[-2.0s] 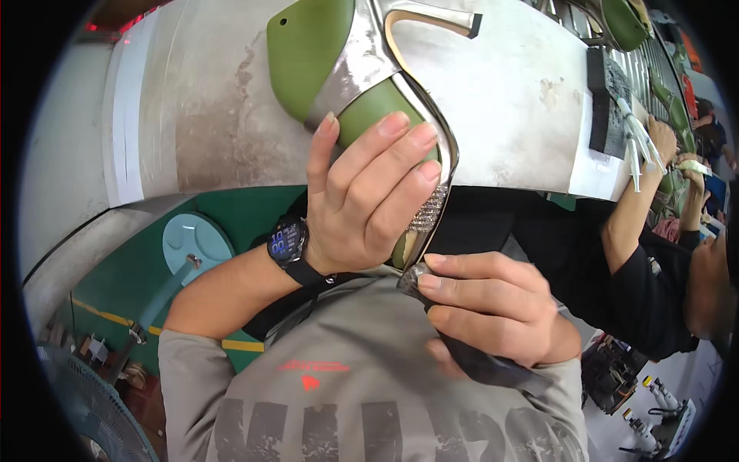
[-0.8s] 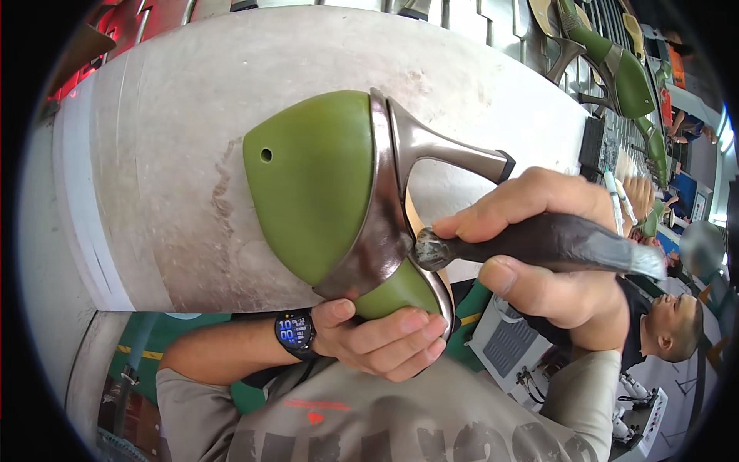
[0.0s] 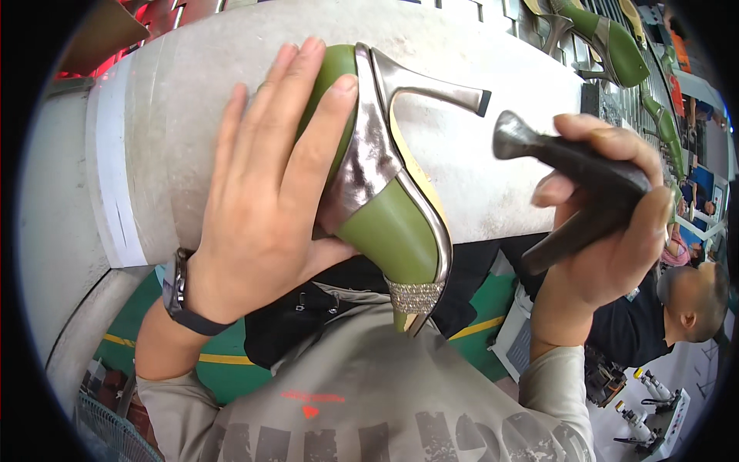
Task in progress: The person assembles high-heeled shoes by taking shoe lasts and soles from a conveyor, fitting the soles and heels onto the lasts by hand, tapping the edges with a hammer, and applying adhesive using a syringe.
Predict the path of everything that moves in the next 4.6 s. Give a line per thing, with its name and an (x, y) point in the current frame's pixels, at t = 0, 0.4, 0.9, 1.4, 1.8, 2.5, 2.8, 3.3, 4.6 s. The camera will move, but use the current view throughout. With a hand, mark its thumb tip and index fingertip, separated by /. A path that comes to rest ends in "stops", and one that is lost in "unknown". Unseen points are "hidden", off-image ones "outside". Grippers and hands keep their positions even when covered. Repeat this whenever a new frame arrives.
silver high-heeled sandal on green last: (375, 185) (378, 174) (386, 185) (384, 195) (388, 198) (391, 169) (403, 191) (301, 297) (379, 320)
dark cobbler's hammer: (583, 185) (517, 138) (539, 116) (497, 261) (532, 316) (529, 172) (549, 174) stops
glue syringe with green needle hub: hidden hidden hidden (619, 163) (619, 163) (619, 163) (619, 163) (619, 163) (465, 380)
left hand: (348, 210)/(361, 85) (356, 176)/(363, 71) (377, 189)/(373, 57) (364, 191)/(401, 77) (406, 208)/(446, 180) (386, 216)/(451, 177) (336, 272)/(332, 231) (238, 300)/(338, 268) (357, 332)/(409, 297)
right hand: (663, 186)/(591, 120) (496, 89)/(466, 107) (481, 107)/(459, 130) (511, 249)/(493, 229) (616, 385)/(603, 351) (533, 187)/(549, 153) (384, 265)/(471, 174) (536, 263)/(562, 215) (477, 459)/(458, 406)

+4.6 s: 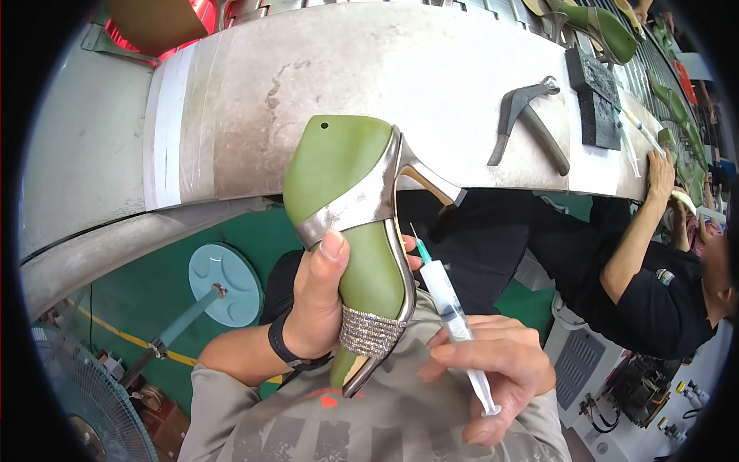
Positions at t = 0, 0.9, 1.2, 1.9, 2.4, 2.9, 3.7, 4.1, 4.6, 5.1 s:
silver high-heeled sandal on green last: (358, 237) (359, 235) (359, 234) (358, 232) (357, 236) (351, 228) (337, 223) (322, 217) (280, 198) (142, 94)
glue syringe with green needle hub: (450, 310) (435, 307) (433, 305) (432, 307) (465, 304) (440, 232) (411, 194) (615, 112) stops
right hand: (468, 433)/(442, 343) (425, 407)/(423, 340) (424, 407)/(423, 342) (422, 400)/(420, 333) (441, 428)/(442, 345) (399, 302)/(430, 214) (397, 275)/(421, 206) (634, 146)/(617, 125) (545, 140)/(570, 128) (525, 142)/(553, 126)

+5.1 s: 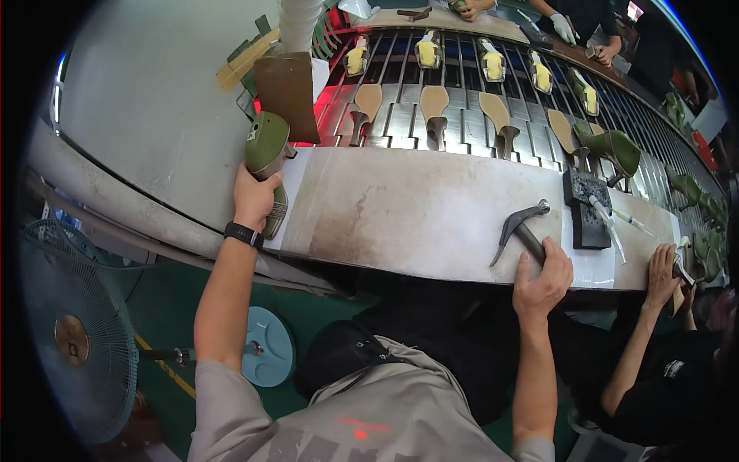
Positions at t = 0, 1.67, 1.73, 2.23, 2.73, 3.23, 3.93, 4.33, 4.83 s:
silver high-heeled sandal on green last: (268, 162) hidden hidden (247, 170) stops
green last with yellow glued underside: (585, 95) (580, 82) (581, 89) (543, 53) (345, 221) (354, 215) (342, 206) stops
tan sole with metallic high heel: hidden (582, 92) (585, 85) (553, 44) (425, 224) (452, 168) (440, 181) stops
left hand: (282, 168)/(265, 156) (424, 250)/(422, 223) (424, 248)/(423, 221) (434, 229)/(433, 183) (355, 212)/(349, 179) (327, 174)/(345, 179) (294, 174)/(341, 164) (286, 173)/(340, 154) (306, 174)/(339, 152)
right hand: (527, 254)/(549, 237) (581, 104)/(598, 96) (581, 104)/(599, 96) (555, 63)/(575, 53) (421, 201)/(391, 213) (474, 153)/(484, 143) (443, 178)/(444, 197) (433, 196)/(442, 202) (445, 247)/(468, 220)

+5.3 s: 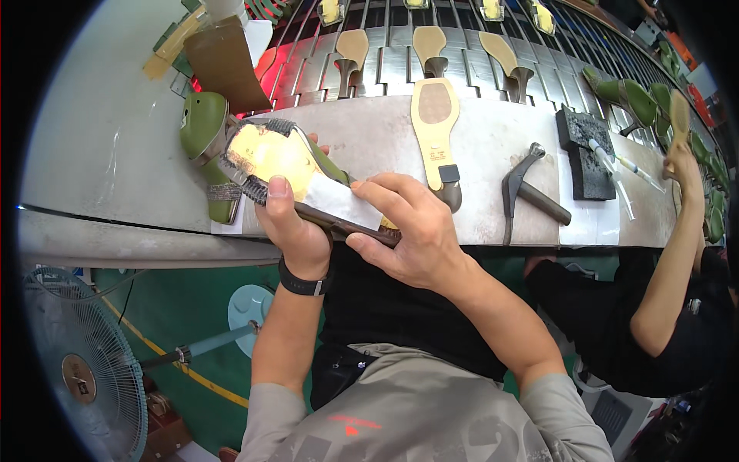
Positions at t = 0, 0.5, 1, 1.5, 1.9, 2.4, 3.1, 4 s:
green last with yellow glued underside: (303, 179) (304, 176) (302, 175) (302, 176) (297, 177) (299, 171) (316, 174) (370, 163)
tan sole with metallic high heel: (436, 139) (436, 139) (436, 139) (436, 139) (436, 139) (436, 139) (440, 136) (504, 248)
left hand: (271, 172)/(287, 133) (276, 173)/(289, 133) (275, 173)/(292, 134) (277, 178)/(284, 139) (278, 176)/(287, 140) (277, 168)/(292, 135) (295, 164)/(293, 135) (317, 125)/(350, 73)
right hand: (359, 233)/(364, 182) (356, 230)/(363, 180) (355, 231)/(362, 181) (353, 231)/(358, 181) (354, 233)/(356, 183) (357, 225)/(362, 176) (451, 188)/(457, 173) (482, 259)/(466, 255)

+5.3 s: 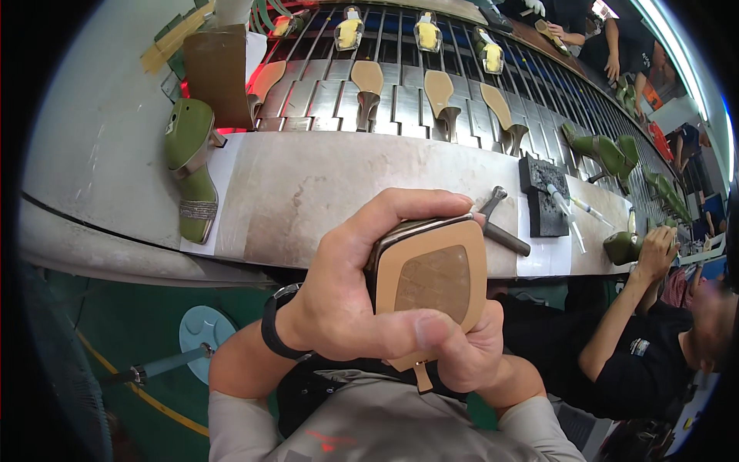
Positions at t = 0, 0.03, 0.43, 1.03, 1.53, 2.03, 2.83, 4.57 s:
green last with yellow glued underside: (383, 256) (383, 257) (400, 234) (416, 223) (398, 212) (333, 271) (311, 166) (344, 238)
tan sole with metallic high heel: (430, 289) (429, 289) (446, 268) (473, 223) (440, 260) (361, 322) (362, 211) (377, 228)
left hand: (447, 322)/(451, 194) (448, 311)/(451, 191) (457, 272)/(466, 166) (446, 148)/(471, 117) (405, 227)/(434, 159) (335, 274)/(339, 237) (348, 85)/(366, 82) (340, 120)/(368, 146)
right hand: (427, 313)/(399, 316) (427, 312)/(399, 315) (461, 282)/(417, 275) (490, 205)/(447, 215) (470, 272)/(441, 290) (372, 345)/(392, 357) (385, 204)/(374, 232) (392, 280)/(404, 234)

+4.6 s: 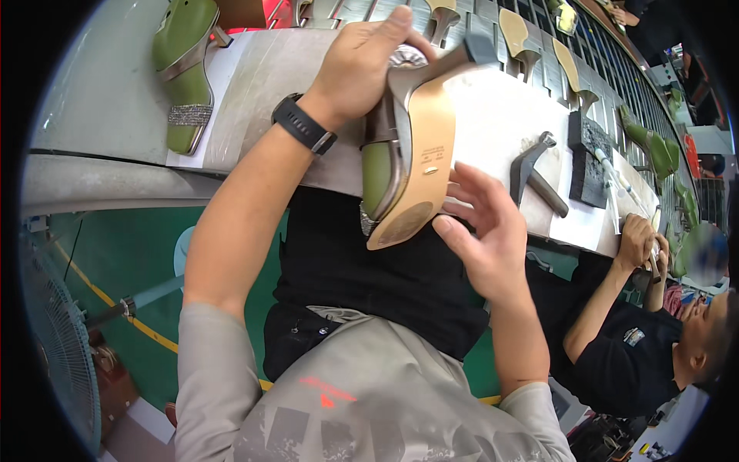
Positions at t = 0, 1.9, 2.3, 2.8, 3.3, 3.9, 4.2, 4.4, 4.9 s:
green last with yellow glued underside: (383, 156) (396, 143) (398, 146) (403, 149) (407, 151) (407, 121) (381, 136) (384, 144) (383, 121)
tan sole with metallic high heel: (425, 150) (437, 136) (441, 142) (448, 145) (450, 139) (413, 87) (396, 162) (389, 176) (400, 160)
left hand: (405, 12)/(430, 52) (456, 39)/(452, 52) (467, 44)/(461, 60) (466, 42)/(460, 57) (470, 43)/(460, 55) (380, 90)/(348, 45) (382, 196)/(376, 111) (392, 203)/(379, 122) (399, 183)/(381, 119)
right hand: (435, 217)/(455, 164) (449, 91)/(462, 59) (423, 87)/(433, 93) (433, 107)/(431, 85) (432, 116)/(434, 95) (423, 106)/(442, 67) (406, 174)/(409, 106) (396, 189)/(402, 119) (420, 150)/(416, 104)

